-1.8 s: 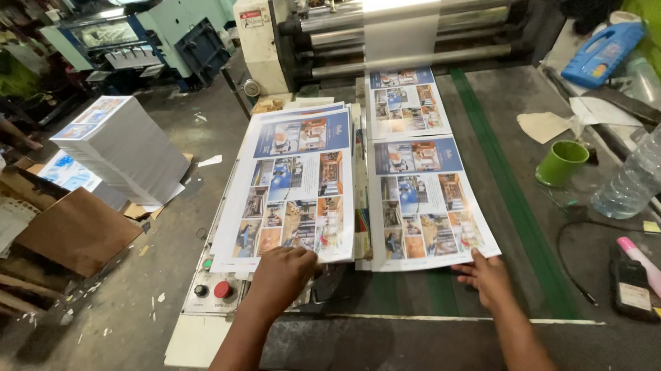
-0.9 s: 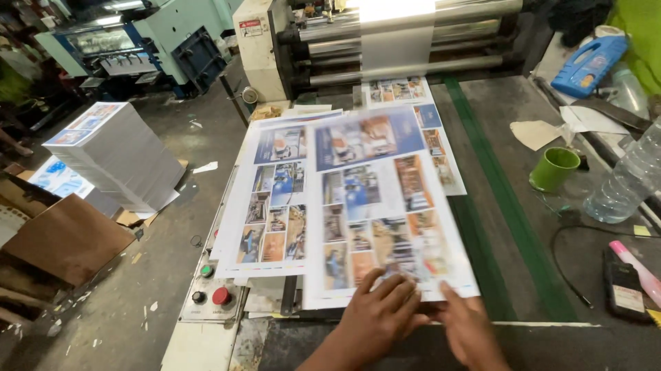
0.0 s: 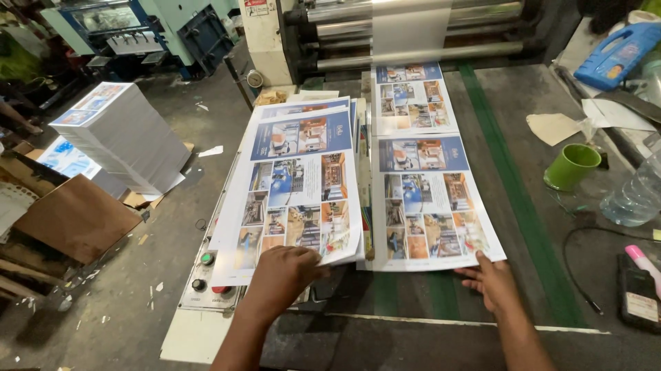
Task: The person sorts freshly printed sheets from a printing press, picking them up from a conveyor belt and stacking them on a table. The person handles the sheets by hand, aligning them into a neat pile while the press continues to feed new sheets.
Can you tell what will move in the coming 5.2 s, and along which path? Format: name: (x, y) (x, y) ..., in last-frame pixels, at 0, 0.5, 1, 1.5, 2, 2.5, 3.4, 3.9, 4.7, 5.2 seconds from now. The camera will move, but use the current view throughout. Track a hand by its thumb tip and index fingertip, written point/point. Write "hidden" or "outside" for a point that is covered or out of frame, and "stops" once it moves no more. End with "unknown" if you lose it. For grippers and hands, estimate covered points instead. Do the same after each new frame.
printed brochure sheet: (432, 196) (435, 144) (435, 144) (435, 144) (435, 144) (435, 144) hidden hidden hidden hidden
printed brochure sheet: (299, 185) (363, 261) (452, 258) (438, 233) (435, 141) (435, 141) (435, 141) (435, 141) (435, 141) hidden
printed brochure sheet: hidden (260, 225) (304, 218) (308, 220) (387, 252) (455, 260) (445, 227) (426, 148) stops
printed brochure sheet: hidden hidden hidden hidden (284, 192) (284, 192) (294, 192) (372, 306) (456, 289) (413, 151)
printed brochure sheet: hidden hidden hidden hidden hidden hidden hidden (268, 187) (293, 183) (285, 195)
left hand: (325, 274)/(310, 269) (398, 310)/(393, 279) (346, 308)/(330, 267) (307, 284)/(316, 268) (397, 321)/(404, 291) (336, 258)/(307, 223) (302, 237)/(301, 234) (439, 360)/(429, 333) (312, 252)/(300, 244) (302, 242)/(301, 239)
right hand: (479, 254)/(474, 251) (437, 305)/(424, 286) (513, 333)/(511, 322) (480, 289)/(476, 284) (450, 323)/(439, 301) (522, 345)/(525, 319) (483, 291)/(474, 288) (450, 317)/(438, 307) (513, 359)/(509, 346) (493, 307)/(494, 296)

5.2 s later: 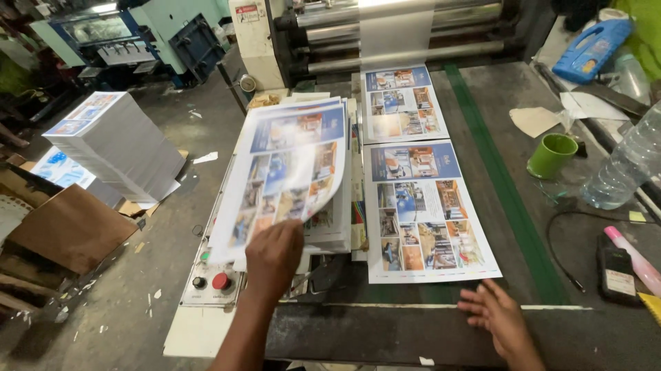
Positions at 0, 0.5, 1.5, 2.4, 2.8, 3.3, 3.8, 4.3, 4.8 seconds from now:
printed brochure sheet: (284, 175) (361, 238) (434, 239) (398, 99) stops
printed brochure sheet: hidden (263, 181) (287, 175) (374, 246) (445, 267) (432, 239) (396, 123) stops
printed brochure sheet: hidden hidden hidden (266, 188) (266, 188) (294, 183) (290, 186) (323, 255) (427, 231)
left hand: (301, 227)/(299, 224) (432, 329)/(421, 310) (303, 217)/(304, 220) (394, 309)/(389, 297) (318, 251)/(308, 225) (300, 222)/(299, 220) (309, 243)/(306, 229) (379, 278)/(373, 268) outside/(459, 349)
right hand: (484, 289)/(485, 279) (442, 304)/(430, 295) (490, 314)/(483, 306) (466, 313)/(457, 302) (523, 349)/(522, 334) (488, 308)/(480, 303) (484, 312)/(485, 298) (414, 298)/(399, 287) (497, 324)/(500, 301)

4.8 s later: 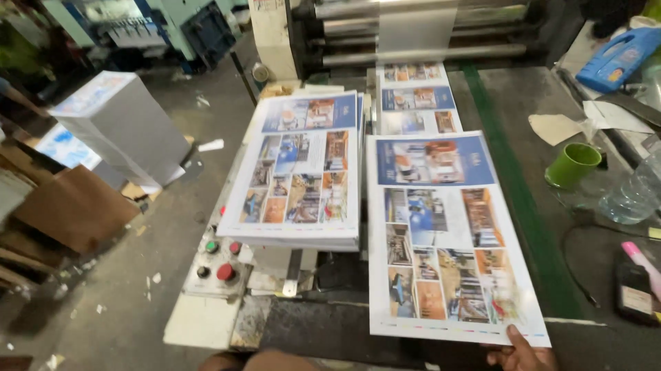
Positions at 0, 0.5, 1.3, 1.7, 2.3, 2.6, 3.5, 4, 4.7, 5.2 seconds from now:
printed brochure sheet: (444, 232) (445, 270) (419, 73) (419, 73) (419, 73) (419, 73) (419, 73) hidden hidden hidden
printed brochure sheet: (299, 165) (299, 165) (295, 171) (351, 195) (441, 233) (433, 193) (422, 77) stops
printed brochure sheet: hidden hidden hidden (260, 173) (260, 173) (298, 167) (382, 211) (438, 217) (437, 91) (437, 91)
printed brochure sheet: hidden hidden hidden hidden hidden hidden (297, 150) (297, 150) (385, 157) (438, 236)
right hand: (505, 330)/(508, 306) (506, 350)/(504, 335) (464, 238)/(466, 231) (417, 270)/(408, 261) (504, 311)/(504, 299) (478, 254)/(475, 248) (457, 290)/(450, 280) (499, 300)/(497, 292) (434, 287)/(425, 272) (516, 324)/(507, 314)

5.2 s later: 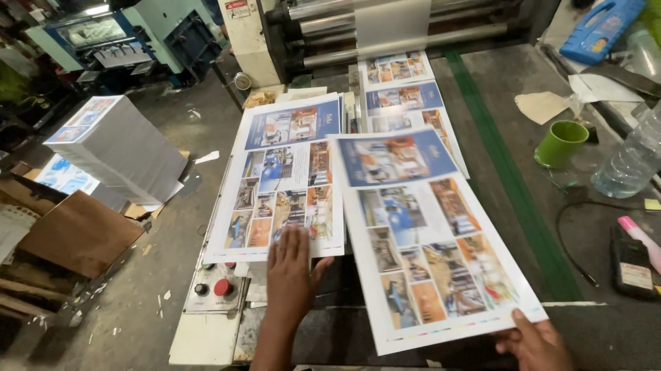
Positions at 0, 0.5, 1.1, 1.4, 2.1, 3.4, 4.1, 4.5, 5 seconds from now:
printed brochure sheet: (429, 232) (430, 220) (431, 171) (431, 171) (431, 171) (431, 171) (431, 171) hidden hidden
printed brochure sheet: (284, 175) (292, 181) (335, 214) (385, 234) (447, 253) (377, 93) stops
printed brochure sheet: hidden hidden (252, 185) (252, 185) (283, 185) (427, 253) (429, 237) (384, 141) (384, 141)
printed brochure sheet: hidden hidden hidden hidden hidden (284, 177) (285, 184) (300, 220) (418, 240)
left hand: (333, 260)/(312, 236) (319, 255)/(312, 241) (393, 303)/(387, 287) (392, 307)/(383, 281) (311, 249)/(306, 242) (330, 261)/(305, 234) (304, 242)/(303, 236) (358, 298)/(356, 288) (344, 268)/(332, 253)
right hand: (514, 312)/(506, 302) (498, 301)/(492, 294) (436, 306)/(427, 291) (467, 303)/(458, 291) (513, 342)/(511, 329) (521, 336)/(515, 321) (499, 302)/(497, 292) (464, 311)/(459, 298) (508, 317)/(505, 296)

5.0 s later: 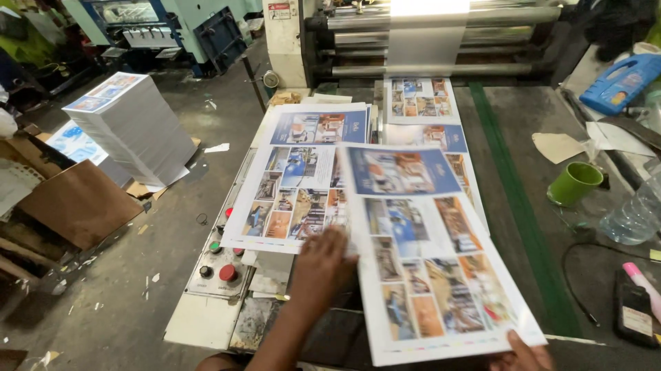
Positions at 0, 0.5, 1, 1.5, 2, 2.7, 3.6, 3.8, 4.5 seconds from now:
printed brochure sheet: (429, 247) (455, 276) (450, 224) (450, 130) (450, 130) (450, 130) (450, 130) (450, 130) hidden
printed brochure sheet: (294, 180) (324, 169) (395, 186) (418, 219) (452, 269) (455, 234) (463, 140) stops
printed brochure sheet: hidden hidden (305, 162) (305, 162) (305, 162) (336, 196) (437, 249) (466, 271) (443, 239)
left hand: (359, 264)/(349, 248) (330, 246)/(328, 234) (363, 275)/(359, 270) (449, 342)/(443, 321) (346, 267)/(324, 230) (354, 260)/(353, 257) (365, 276)/(361, 257) (348, 264)/(325, 229) (328, 251)/(326, 244)
right hand: (507, 335)/(505, 315) outside/(527, 367) (496, 302)/(487, 299) (457, 326)/(440, 315) (535, 363)/(527, 356) (497, 313)/(491, 309) (509, 341)/(499, 329) (527, 362)/(524, 354) (498, 313)/(489, 311)

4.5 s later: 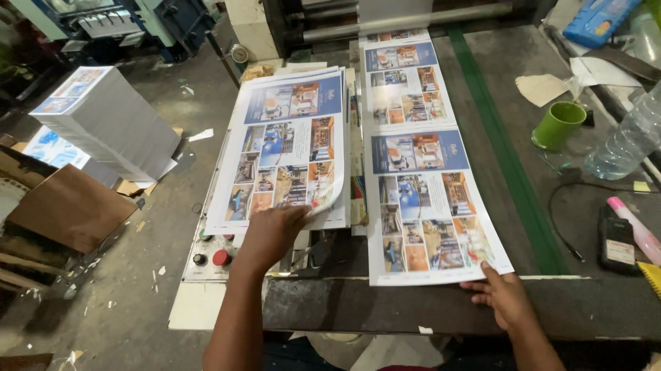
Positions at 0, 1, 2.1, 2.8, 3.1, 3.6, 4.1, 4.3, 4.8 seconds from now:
printed brochure sheet: (429, 201) (401, 70) (401, 70) (401, 70) (401, 70) hidden hidden hidden hidden
printed brochure sheet: (284, 149) (417, 239) (413, 126) outside stops
printed brochure sheet: hidden (262, 153) (277, 136) (360, 175) (413, 190) (430, 186) (417, 151) (414, 139) (419, 86)
printed brochure sheet: hidden hidden hidden (254, 162) (254, 162) (286, 140) (283, 134) (280, 134) (357, 148)
left hand: (308, 223)/(307, 216) (316, 246)/(309, 224) (302, 215)/(299, 206) (377, 244)/(376, 232) (324, 218)/(304, 189) (308, 207)/(307, 197) (304, 189)/(301, 188) (309, 189)/(306, 183) (406, 219)/(400, 204)
right hand: (484, 266)/(476, 265) (502, 307)/(499, 293) (467, 233)/(464, 229) (440, 246)/(438, 232) (486, 264)/(486, 247) (487, 268)/(484, 265) (462, 217)/(458, 214) (457, 209)/(454, 208) (424, 224)/(415, 223)

